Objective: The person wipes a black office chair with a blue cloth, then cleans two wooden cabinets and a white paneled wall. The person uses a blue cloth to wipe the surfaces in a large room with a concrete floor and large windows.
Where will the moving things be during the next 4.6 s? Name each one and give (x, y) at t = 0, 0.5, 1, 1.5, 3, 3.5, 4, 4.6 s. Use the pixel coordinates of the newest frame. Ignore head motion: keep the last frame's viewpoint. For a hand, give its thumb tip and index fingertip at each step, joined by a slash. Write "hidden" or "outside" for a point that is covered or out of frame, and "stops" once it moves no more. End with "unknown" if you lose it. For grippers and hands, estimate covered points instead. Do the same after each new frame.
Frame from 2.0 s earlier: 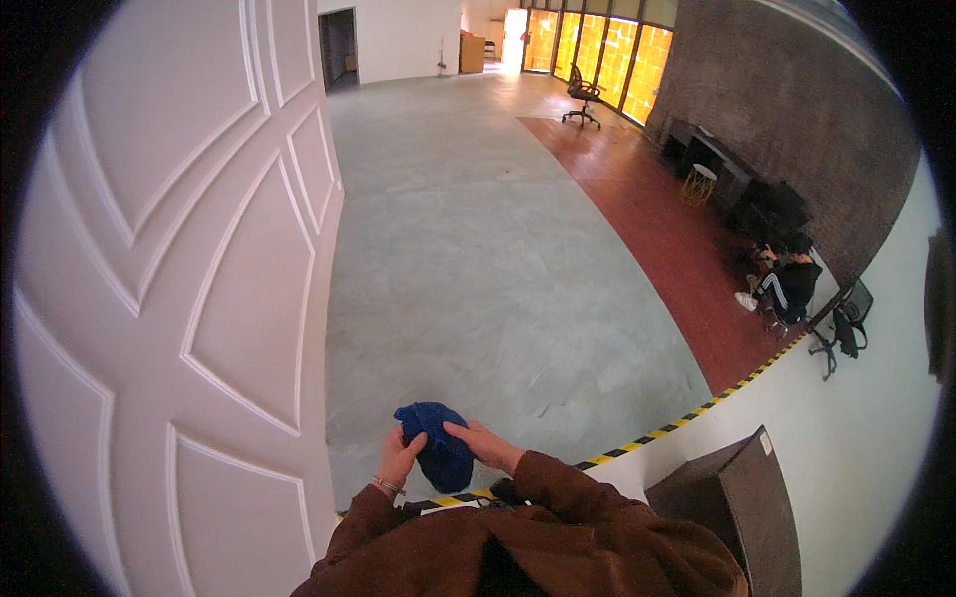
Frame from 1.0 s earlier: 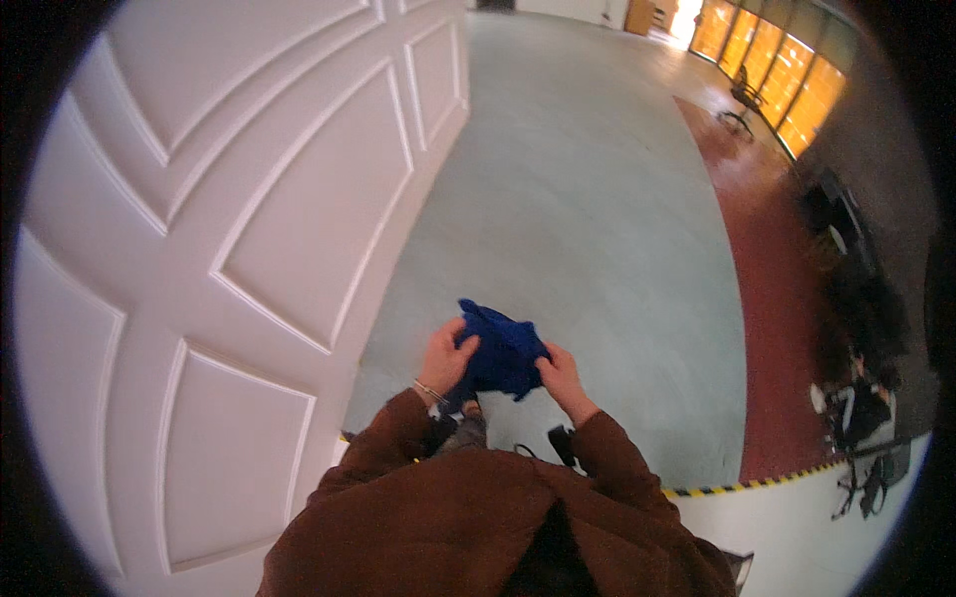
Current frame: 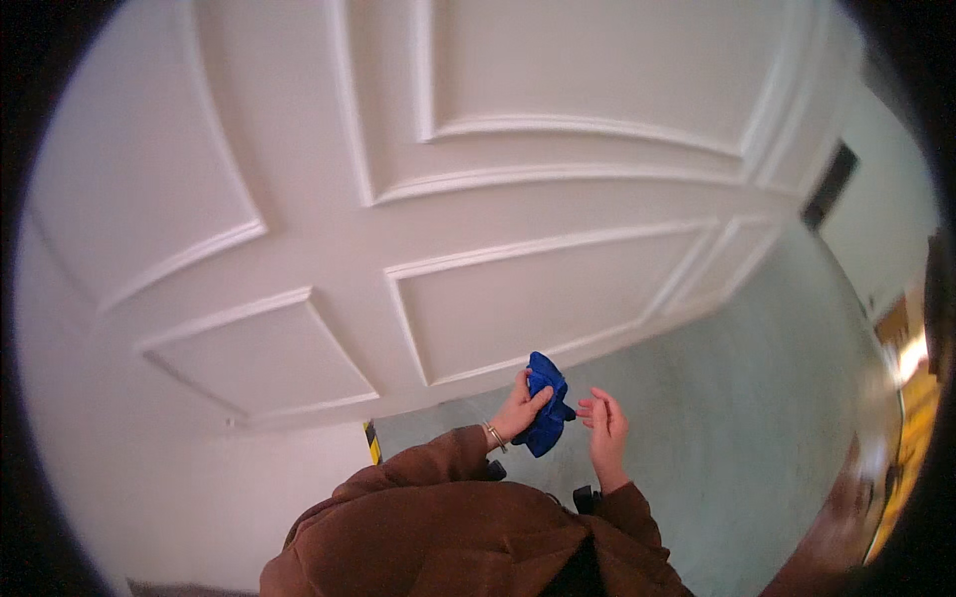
blue cloth: (547, 403) (400, 376) (239, 359) (224, 349) (116, 321) (164, 307) (110, 309) (127, 288)
left hand: (548, 387)/(536, 370) (377, 372)/(371, 360) (222, 356)/(221, 348) (211, 345)/(209, 336) (112, 316)/(103, 319) (148, 300)/(136, 299) (119, 298)/(110, 301) (110, 283)/(103, 284)
right hand: (597, 404)/(589, 394) (534, 333)/(529, 316) (276, 277)/(245, 256) (263, 249)/(236, 244) (271, 241)/(251, 235) (269, 228)/(246, 218) (277, 216)/(263, 197) (272, 219)/(255, 204)

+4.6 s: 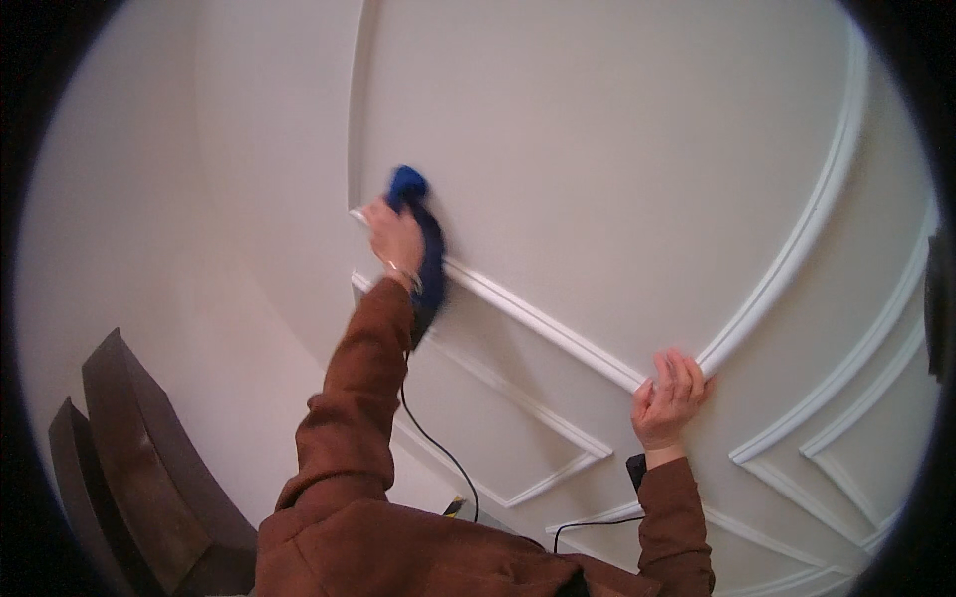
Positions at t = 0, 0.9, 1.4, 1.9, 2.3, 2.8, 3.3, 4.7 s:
blue cloth: (420, 236) (425, 156) (664, 301) (824, 164) (658, 373) (572, 371) (598, 388) (523, 382)
left hand: (404, 208)/(393, 198) (428, 151)/(418, 137) (631, 294)/(676, 261) (816, 184)/(846, 138) (655, 395)/(676, 375) (568, 371)/(570, 345) (608, 403)/(615, 386) (555, 381)/(554, 365)
right hand: (653, 381)/(658, 357) (645, 382)/(648, 357) (621, 385)/(631, 360) (667, 440)/(696, 419) (689, 455)/(713, 436) (680, 342)/(706, 300) (674, 330)/(708, 288) (689, 337)/(707, 295)

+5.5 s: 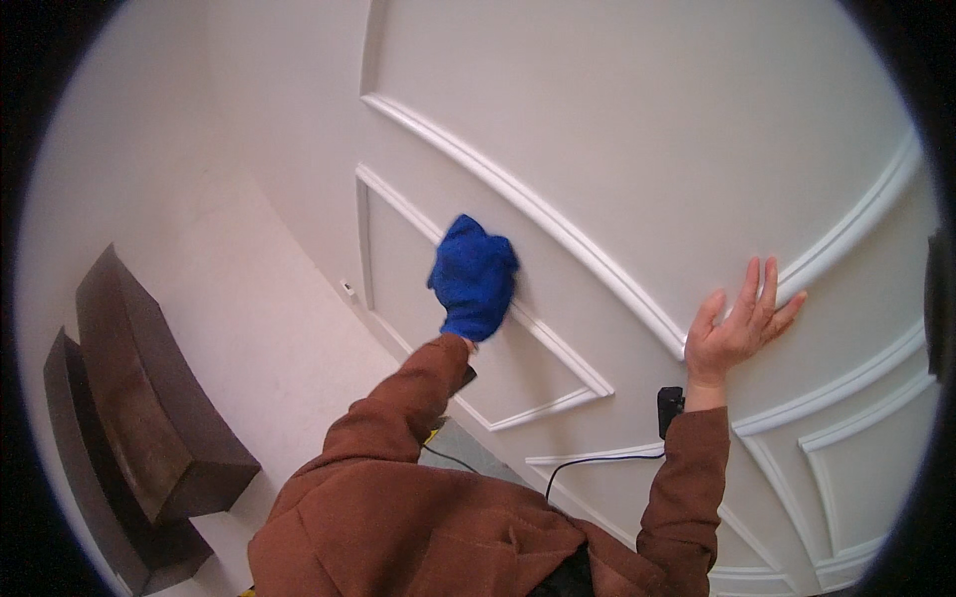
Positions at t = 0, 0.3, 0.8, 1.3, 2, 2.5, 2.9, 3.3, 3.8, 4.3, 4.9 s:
blue cloth: (474, 276) (396, 226) (418, 253) (517, 360) (578, 413) (589, 484) (603, 497) (600, 490) (595, 490) stops
left hand: (496, 260)/(493, 243) (416, 196)/(408, 185) (449, 238)/(446, 224) (537, 354)/(540, 341) (607, 420)/(609, 417) (619, 500)/(631, 490) (595, 540)/(619, 542) (591, 523)/(609, 530) (584, 517)/(595, 522) (596, 510)/(610, 508) (593, 515)/(606, 509)
right hand: (727, 294)/(753, 255) (727, 298)/(753, 260) (728, 299)/(751, 259) (725, 296)/(749, 257) (699, 344)/(738, 306) (626, 472)/(640, 458) (625, 486)/(619, 476) (623, 492)/(619, 486) (617, 499)/(611, 494) (619, 501)/(605, 497) (622, 503)/(590, 504)

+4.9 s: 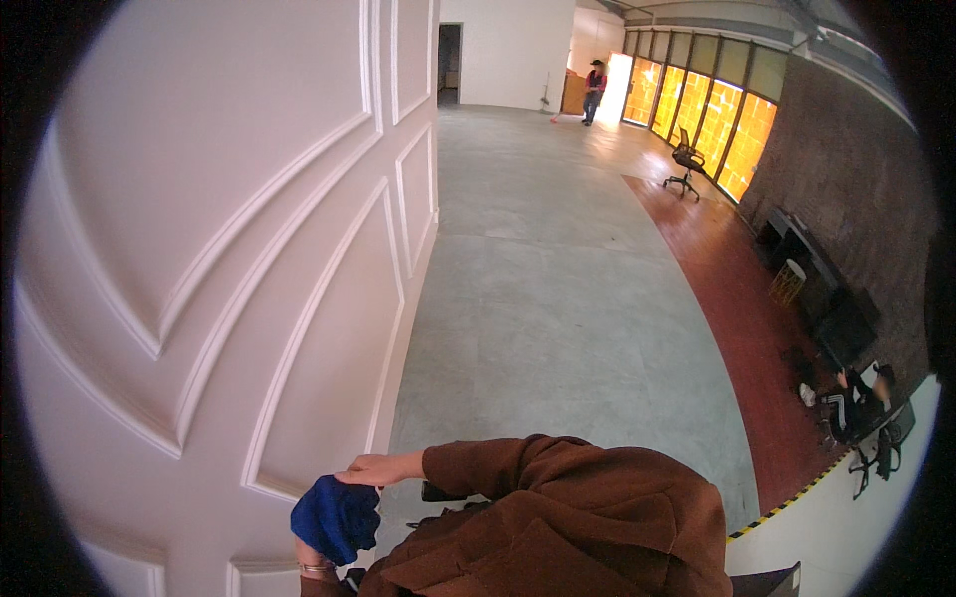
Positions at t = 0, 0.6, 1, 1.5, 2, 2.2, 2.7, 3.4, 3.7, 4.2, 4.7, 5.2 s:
blue cloth: (336, 518) (343, 517) (345, 518) (345, 515) (340, 506) (329, 475) (333, 469) (335, 481) (357, 437) (378, 464) (372, 447) (377, 443)
left hand: (358, 510)/(347, 497) (347, 502)/(346, 495) (350, 502)/(347, 492) (347, 495)/(348, 487) (339, 489)/(346, 487) (305, 486)/(310, 475) (262, 472)/(268, 457) (254, 502)/(253, 488) (361, 491)/(321, 463) (342, 447)/(353, 443) (330, 453)/(334, 458) (331, 459)/(323, 448)
right hand: (335, 476)/(355, 492) (333, 481)/(355, 505) (334, 485)/(348, 499) (338, 485)/(337, 478) (338, 476)/(332, 459) (340, 435)/(337, 429) (357, 403)/(351, 413) (367, 400)/(354, 394) (345, 383)/(326, 394) (376, 441)/(369, 458) (383, 387)/(385, 398) (400, 362)/(404, 374)

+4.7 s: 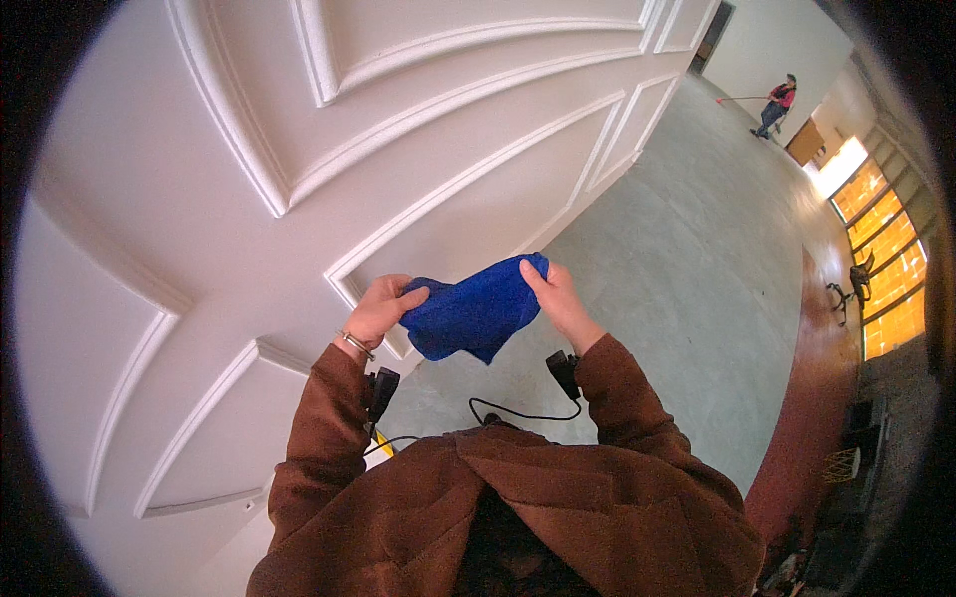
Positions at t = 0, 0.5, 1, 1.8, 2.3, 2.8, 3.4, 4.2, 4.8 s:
blue cloth: (472, 310) (478, 309) (483, 331) (482, 293) (492, 328) (479, 349) (519, 333) (707, 324) (672, 353)
left hand: (430, 290)/(428, 297) (424, 295)/(423, 281) (438, 314)/(433, 295) (407, 285)/(413, 277) (450, 285)/(449, 297) (441, 328)/(433, 320) (516, 352)/(510, 340) (303, 208)/(285, 170) (331, 192)/(314, 150)
right hand: (522, 264)/(514, 276) (552, 253)/(545, 267) (546, 290)/(551, 297) (555, 283)/(561, 272) (531, 308)/(530, 318) (531, 337)/(540, 314) (520, 314)/(509, 320) (751, 326)/(729, 300) (706, 335)/(688, 331)

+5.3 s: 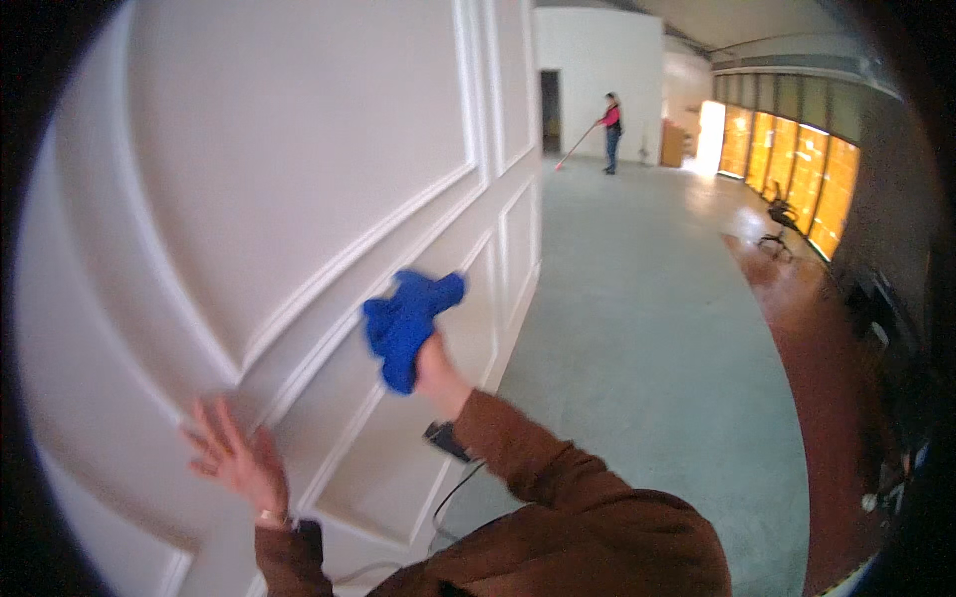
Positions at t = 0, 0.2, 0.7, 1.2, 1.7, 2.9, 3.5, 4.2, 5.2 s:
blue cloth: (408, 324) (476, 257) (639, 83) (455, 209) (368, 263) (419, 269) (393, 342) (352, 325) (346, 391)
left hand: (252, 436)/(220, 400) (238, 427)/(206, 406) (243, 428)/(202, 416) (237, 408)/(210, 389) (231, 416)/(201, 400) (231, 412)/(199, 398) (235, 410)/(205, 393) (237, 404)/(210, 386) (235, 440)/(204, 406)
right hand: (408, 306)/(385, 305) (508, 238)/(474, 222) (630, 70)/(634, 64) (442, 206)/(444, 193) (351, 279)/(348, 247) (402, 270)/(401, 259) (374, 356)/(370, 338) (329, 343)/(317, 317) (319, 430)/(306, 413)

